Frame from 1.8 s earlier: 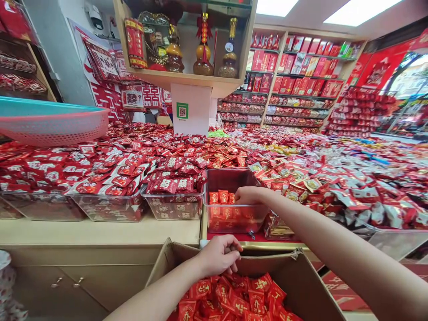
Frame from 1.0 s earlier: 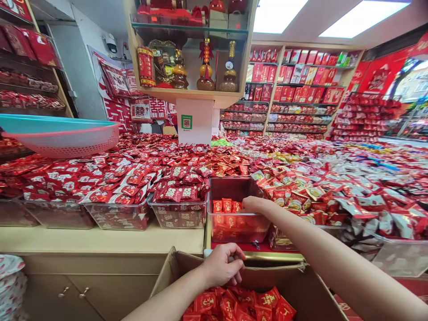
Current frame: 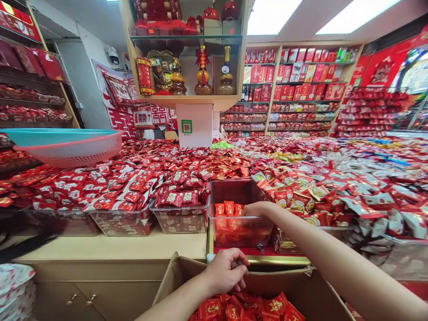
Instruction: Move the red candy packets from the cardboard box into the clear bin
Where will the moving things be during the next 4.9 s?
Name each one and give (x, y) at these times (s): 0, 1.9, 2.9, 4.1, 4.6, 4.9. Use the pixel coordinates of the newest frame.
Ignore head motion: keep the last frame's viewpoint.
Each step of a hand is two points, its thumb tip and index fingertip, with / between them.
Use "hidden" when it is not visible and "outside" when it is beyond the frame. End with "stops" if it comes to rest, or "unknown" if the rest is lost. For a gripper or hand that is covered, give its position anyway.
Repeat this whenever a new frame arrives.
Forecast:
left hand: (245, 270)/(248, 267) (246, 270)/(249, 268) (246, 270)/(249, 268) (246, 269)/(249, 267) outside/(246, 317) unknown

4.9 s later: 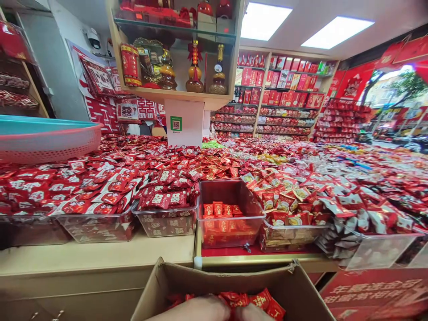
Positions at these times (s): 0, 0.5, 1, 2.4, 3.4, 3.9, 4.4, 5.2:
red candy packet with gold lettering: hidden (255, 296) (246, 265) hidden hidden hidden hidden hidden

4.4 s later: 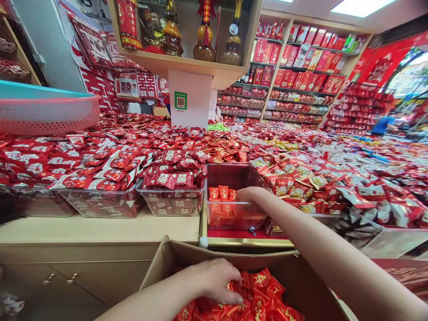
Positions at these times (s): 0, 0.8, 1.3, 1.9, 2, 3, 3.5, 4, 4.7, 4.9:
red candy packet with gold lettering: hidden hidden hidden hidden hidden (243, 241) (235, 248) (250, 247) (240, 232) (235, 238)
left hand: (244, 307)/(242, 289) (242, 307)/(242, 289) (242, 308)/(242, 290) (243, 307)/(242, 290) (242, 303)/(243, 292) (245, 238)/(242, 232) unknown
right hand: (241, 211)/(240, 210) (240, 208)/(233, 204) (241, 207)/(235, 205) (241, 209)/(237, 208) (239, 208)/(237, 206) (250, 229)/(247, 237) (239, 232)/(242, 242) (246, 234)/(242, 231) (249, 250)/(247, 242) (249, 261)/(244, 247)

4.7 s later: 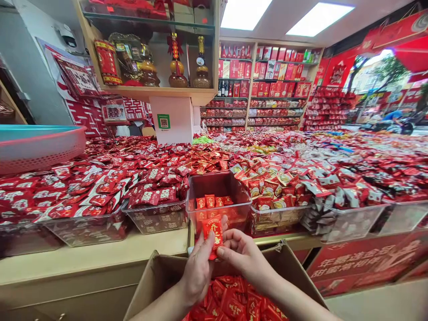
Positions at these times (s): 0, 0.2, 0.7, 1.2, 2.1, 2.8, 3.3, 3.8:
red candy packet with gold lettering: (213, 236) (208, 242) (214, 244) (233, 233) (233, 213) (199, 199) (199, 204) (199, 206)
left hand: (213, 232)/(222, 221) (215, 233)/(222, 224) (212, 230)/(222, 222) (231, 247)/(233, 244) (242, 281)/(250, 294) (239, 299)/(247, 299) (240, 298)/(248, 299) (238, 305)/(242, 302)
right hand: (218, 250)/(221, 244) (217, 259)/(217, 249) (220, 244)/(225, 253) (234, 227)/(230, 228) (234, 207)/(236, 209) (198, 202)/(204, 195) (198, 207)/(202, 200) (200, 214)/(199, 208)

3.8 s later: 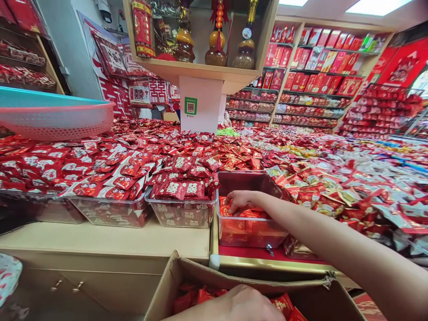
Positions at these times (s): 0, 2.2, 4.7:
right hand: (227, 214)/(226, 206) (244, 192)/(243, 190) (252, 206)/(256, 206)

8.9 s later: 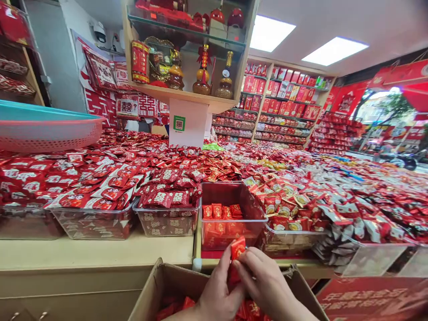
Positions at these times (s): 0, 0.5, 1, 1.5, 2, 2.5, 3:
red candy packet with gold lettering: (237, 255) (242, 261) (242, 261) (245, 200) hidden hidden hidden
left hand: (244, 279)/(235, 243) (245, 265)/(243, 249) (245, 268)/(240, 245) (245, 286)/(252, 271) (245, 290)/(254, 279) (246, 292)/(255, 284) (246, 297)/(256, 292)
right hand: (241, 265)/(241, 271) (250, 253)/(250, 255) (248, 253)/(248, 250) (248, 200)/(246, 195) unknown

